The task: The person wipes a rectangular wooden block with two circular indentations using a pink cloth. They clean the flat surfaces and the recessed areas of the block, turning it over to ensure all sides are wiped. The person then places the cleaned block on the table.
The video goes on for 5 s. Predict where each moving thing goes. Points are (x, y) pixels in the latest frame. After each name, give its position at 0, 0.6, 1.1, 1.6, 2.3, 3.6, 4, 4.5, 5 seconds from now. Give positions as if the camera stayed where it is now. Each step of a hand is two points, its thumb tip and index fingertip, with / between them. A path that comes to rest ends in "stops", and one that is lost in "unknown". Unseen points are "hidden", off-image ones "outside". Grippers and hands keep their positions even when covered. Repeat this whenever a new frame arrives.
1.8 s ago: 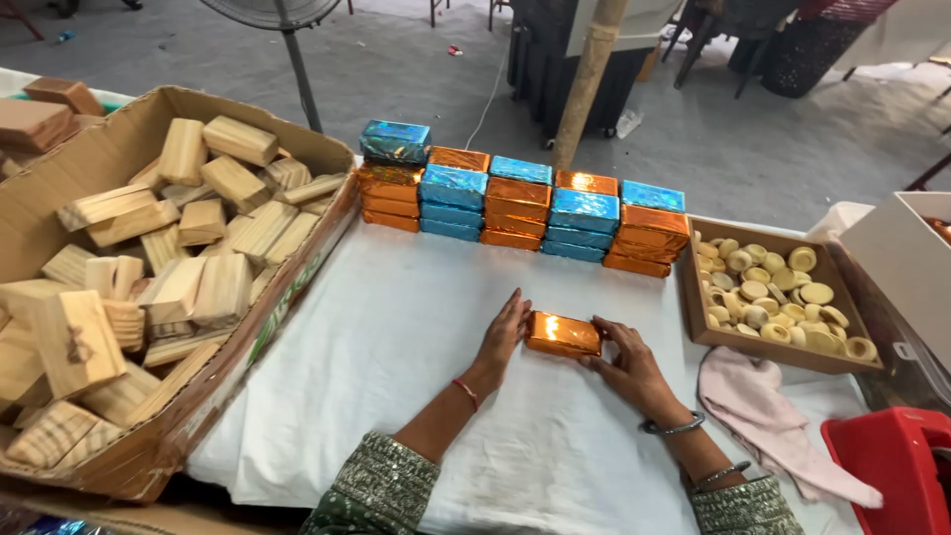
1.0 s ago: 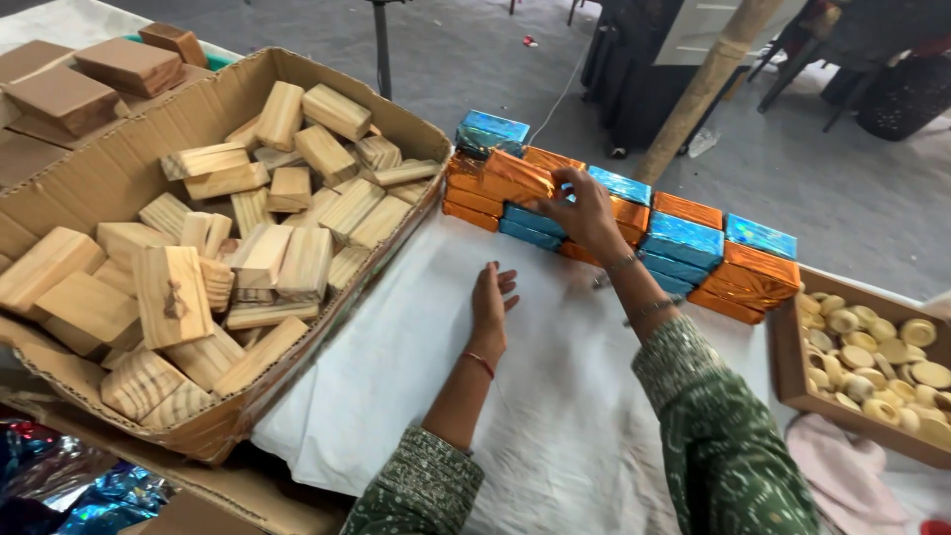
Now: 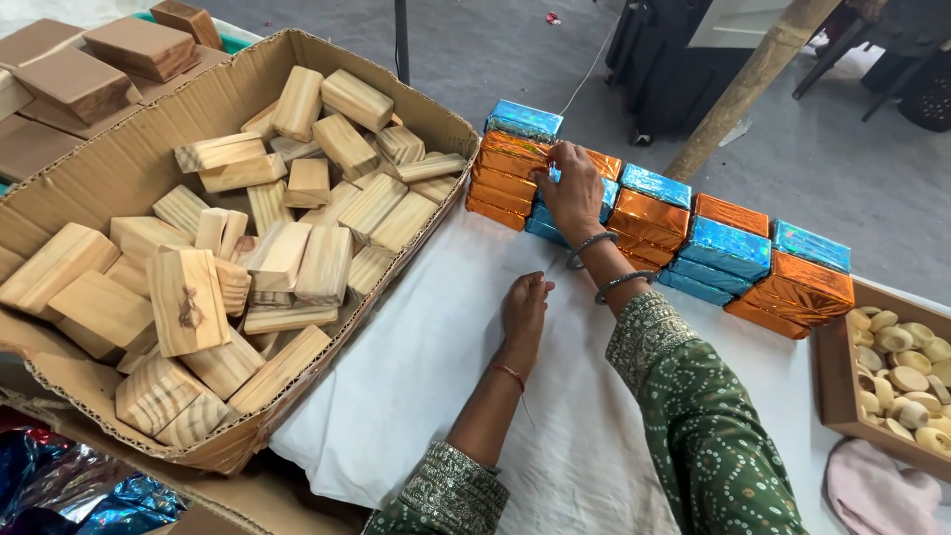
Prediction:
pink cloth: (880, 490) (880, 490) (880, 490) (880, 490) (880, 490) (666, 369) (671, 360) (681, 368) (677, 368)
wooden block with two circular recesses and swivel lid: (187, 299) (187, 299) (187, 299) (187, 299) (187, 299) (187, 299) (187, 299) (212, 286) (292, 221)
left hand: (539, 275)/(547, 276) (544, 281)/(548, 279) (545, 285)/(547, 281) (545, 287)/(544, 282) (541, 296)/(539, 294) (561, 336)/(561, 316) (545, 357)/(547, 339) (221, 224)/(151, 225) (286, 184)/(195, 152)
right hand: (534, 174)/(552, 161) (541, 173)/(551, 164) (551, 177)/(552, 161) (555, 184)/(549, 167) (768, 439)/(768, 430) (675, 399)/(669, 375) (682, 390)/(673, 370) stops

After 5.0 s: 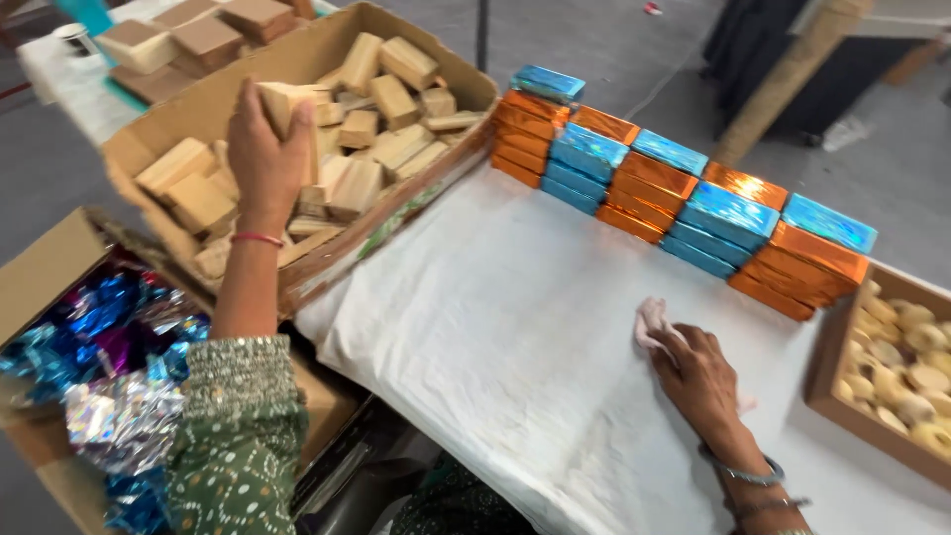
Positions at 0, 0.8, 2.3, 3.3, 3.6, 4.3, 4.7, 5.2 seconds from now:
pink cloth: (654, 327) (671, 346) (738, 409) (665, 375) (647, 343) (663, 415) (646, 389) (677, 327)
wooden block with two circular recesses and swivel lid: (291, 122) (654, 314) (680, 325) (672, 329) (647, 310) (694, 307) (656, 320) (654, 345)
left hand: (308, 106)/(249, 77) (637, 279)/(657, 291) (684, 311)/(683, 289) (679, 312)/(684, 288) (627, 272)/(659, 288) (679, 324)/(688, 274) (654, 288)/(679, 304) (658, 303)/(683, 329)
right hand: (656, 352)/(652, 335) (636, 350)/(679, 311) (667, 353)/(674, 329) (674, 358)/(675, 328) (651, 367)/(644, 333) (679, 359)/(662, 340) (652, 380)/(642, 352) (666, 359)/(668, 330)

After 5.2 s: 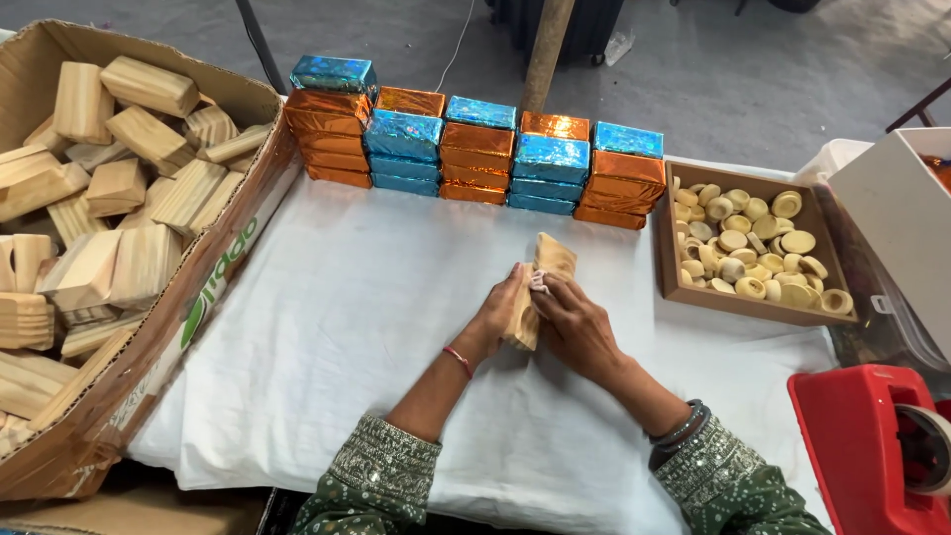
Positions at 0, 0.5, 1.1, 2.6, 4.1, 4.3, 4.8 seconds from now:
pink cloth: (539, 284) (561, 342) (545, 253) (606, 318) (563, 347) (548, 353) (560, 311)
wooden block with two circular recesses and swivel lid: (528, 308) (554, 271) (527, 314) (546, 278) (537, 269) (532, 267) (525, 296)
left hand: (517, 267)/(547, 281) (545, 286)/(542, 246) (531, 268)/(544, 279) (539, 278)/(539, 250) (540, 281)/(531, 239) (543, 279)/(528, 238) (509, 259)/(532, 269)
right hand: (542, 317)/(533, 290) (569, 305)/(552, 291) (542, 294)/(538, 259) (539, 317)/(544, 285) (559, 317)/(540, 313) (546, 325)/(527, 310) (577, 305)/(567, 287)

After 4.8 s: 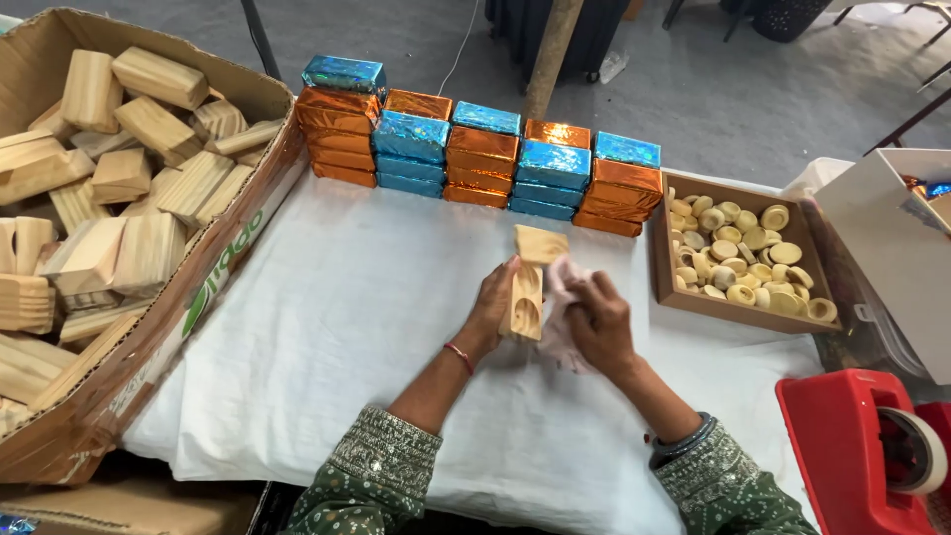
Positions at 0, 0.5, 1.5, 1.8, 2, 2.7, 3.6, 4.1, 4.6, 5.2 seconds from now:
pink cloth: (562, 309) (562, 342) (572, 295) (568, 323) (577, 316) (527, 318) (558, 275) (557, 278) (589, 298) (575, 331)
wooden block with two circular recesses and swivel lid: (526, 294) (542, 304) (527, 288) (523, 271) (523, 278) (505, 274) (524, 275) (557, 339) (530, 259) (552, 273)
left hand: (512, 257)/(533, 269) (547, 274)/(554, 266) (514, 249)/(545, 258) (514, 255)/(510, 217) (521, 260)/(517, 255) (496, 256)/(496, 259) (493, 247)/(510, 249) (534, 272)/(565, 279) (516, 255)/(517, 236) (548, 278)/(551, 255)
right hand: (578, 303)/(568, 286) (558, 305)/(547, 293) (567, 305)/(575, 262) (559, 319)/(554, 297) (572, 305)/(579, 301) (539, 331)/(537, 308) (571, 292)/(581, 260) (561, 290)/(569, 261) (585, 287)/(586, 278) (560, 318)/(568, 294)

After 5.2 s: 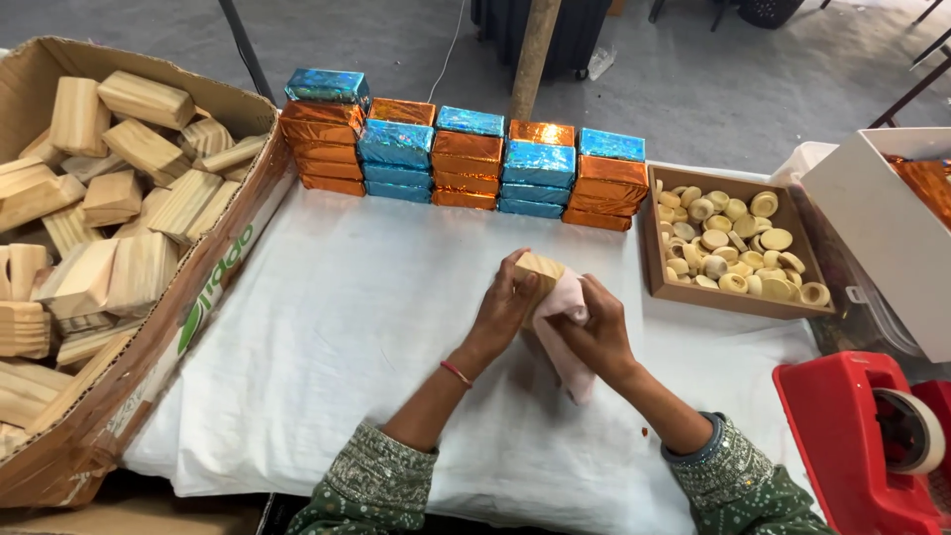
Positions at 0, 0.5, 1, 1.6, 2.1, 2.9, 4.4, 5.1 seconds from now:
pink cloth: (563, 330) (539, 346) (536, 309) (548, 356) (555, 369) (553, 311) (537, 312) (552, 353)
wooden block with two circular recesses and swivel lid: (538, 273) (517, 273) (512, 343) (517, 348) (498, 349) (507, 344) (506, 331) (519, 317)
left hand: (533, 279)/(537, 255) (518, 273)/(524, 249) (507, 263)/(545, 277) (525, 283)/(544, 263) (523, 279)/(544, 312) (519, 273)/(542, 319) (494, 261)/(528, 249) (498, 266)/(532, 253)
right hand: (548, 318)/(555, 293) (542, 323)/(539, 292) (537, 327)/(528, 302) (551, 319)/(540, 299) (538, 335)/(529, 321) (543, 314)/(555, 294) (540, 322)/(550, 289) (533, 316)/(542, 309)

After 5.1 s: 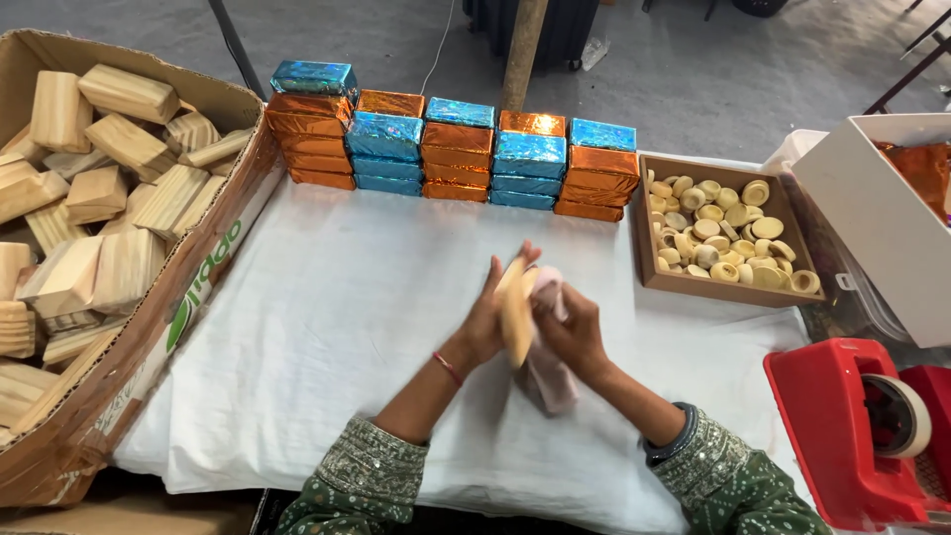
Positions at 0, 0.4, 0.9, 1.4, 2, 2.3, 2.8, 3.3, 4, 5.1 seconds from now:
pink cloth: (548, 345) (535, 368) (526, 379) (521, 307) (544, 362) (546, 358) (537, 272) (526, 267) (553, 296) (611, 304)
wooden block with two circular recesses and swivel lid: (516, 309) (553, 276) (521, 283) (516, 317) (540, 281) (521, 318) (511, 317) (511, 328) (513, 322) (530, 326)
left hand: (493, 258)/(528, 244) (555, 301)/(527, 243) (494, 260)/(526, 249) (503, 267)/(541, 287) (531, 286)/(538, 252) (512, 267)/(542, 269) (499, 265)/(532, 280) (502, 268)/(530, 276) (511, 268)/(537, 289) (540, 299)/(554, 279)
right hand: (529, 308)/(538, 301) (552, 299)/(541, 302) (513, 339)/(519, 333) (538, 326)/(524, 305) (547, 308)/(530, 296) (538, 324)/(530, 303) (540, 296)/(537, 273) (528, 295)/(522, 262) (548, 275)/(545, 247) (593, 286)/(590, 255)

